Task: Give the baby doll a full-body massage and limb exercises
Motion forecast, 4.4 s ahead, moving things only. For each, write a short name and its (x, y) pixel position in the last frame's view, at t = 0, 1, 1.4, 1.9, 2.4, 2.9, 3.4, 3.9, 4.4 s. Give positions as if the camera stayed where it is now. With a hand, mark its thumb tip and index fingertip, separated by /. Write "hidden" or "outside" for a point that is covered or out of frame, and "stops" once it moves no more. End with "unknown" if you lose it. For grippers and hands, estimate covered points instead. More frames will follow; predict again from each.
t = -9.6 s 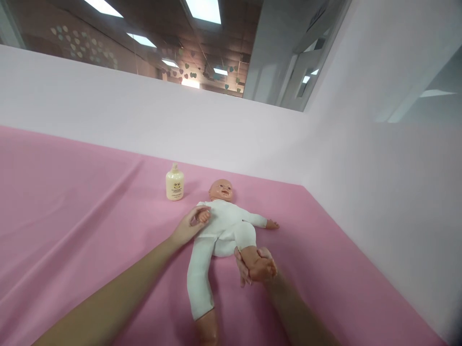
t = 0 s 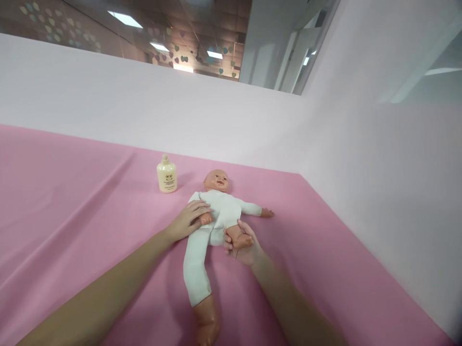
left hand: (207, 219)/(209, 211) (168, 192)/(175, 189) (175, 195)/(185, 196) (187, 197)/(196, 205) (193, 201)/(199, 202) (190, 230)/(198, 236) (184, 291)/(195, 286) (170, 264)/(175, 268) (209, 216)/(210, 228)
right hand: (238, 215)/(226, 231) (241, 261)/(229, 267) (242, 224)/(241, 231) (252, 209)/(243, 207) (263, 203)/(260, 199) (259, 201)/(261, 194) (254, 202)/(266, 193) (248, 201)/(256, 190) unknown

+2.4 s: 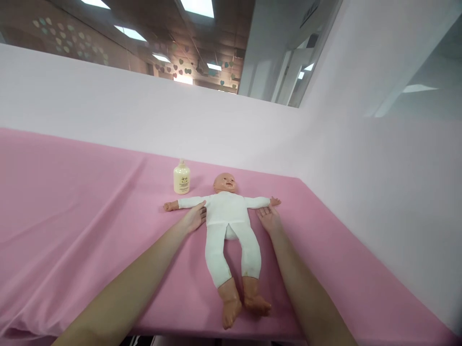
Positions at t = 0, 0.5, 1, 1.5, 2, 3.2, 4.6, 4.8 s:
left hand: (207, 201)/(211, 203) (207, 227)/(214, 232) (212, 275)/(218, 273) (198, 252)/(201, 257) (225, 213)/(227, 224) (211, 226)/(214, 245) (207, 246)/(213, 264) (208, 212)/(214, 233)
right hand: (268, 204)/(266, 200) (265, 202)/(267, 196) (261, 202)/(271, 195) (257, 201)/(263, 191) unknown

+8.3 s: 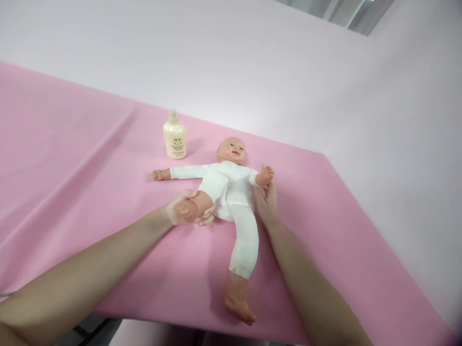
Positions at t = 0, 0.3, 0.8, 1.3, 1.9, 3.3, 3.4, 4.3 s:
left hand: (195, 191)/(201, 215) (205, 189)/(207, 209) (176, 264)/(198, 266) (206, 224)/(218, 228) (196, 191)/(204, 213) (185, 269)/(206, 264) (177, 262)/(195, 268) (189, 205)/(200, 228)
right hand: (257, 184)/(263, 170) (247, 189)/(245, 177) (272, 180)/(286, 170) (276, 182)/(287, 176) (257, 186)/(261, 173) unknown

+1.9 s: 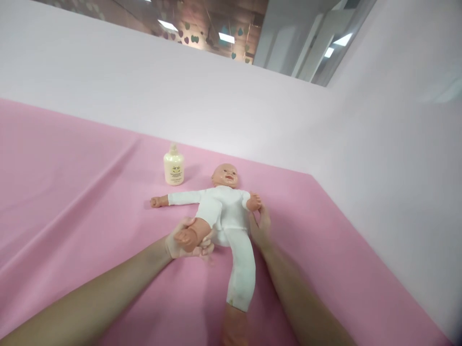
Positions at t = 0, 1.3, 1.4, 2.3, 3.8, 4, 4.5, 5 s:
left hand: (193, 216)/(201, 239) (182, 301)/(202, 295) (174, 293)/(191, 301) (186, 231)/(196, 256) (201, 212)/(205, 231) (203, 212)/(209, 233) (185, 249)/(198, 268) (173, 288)/(194, 286)

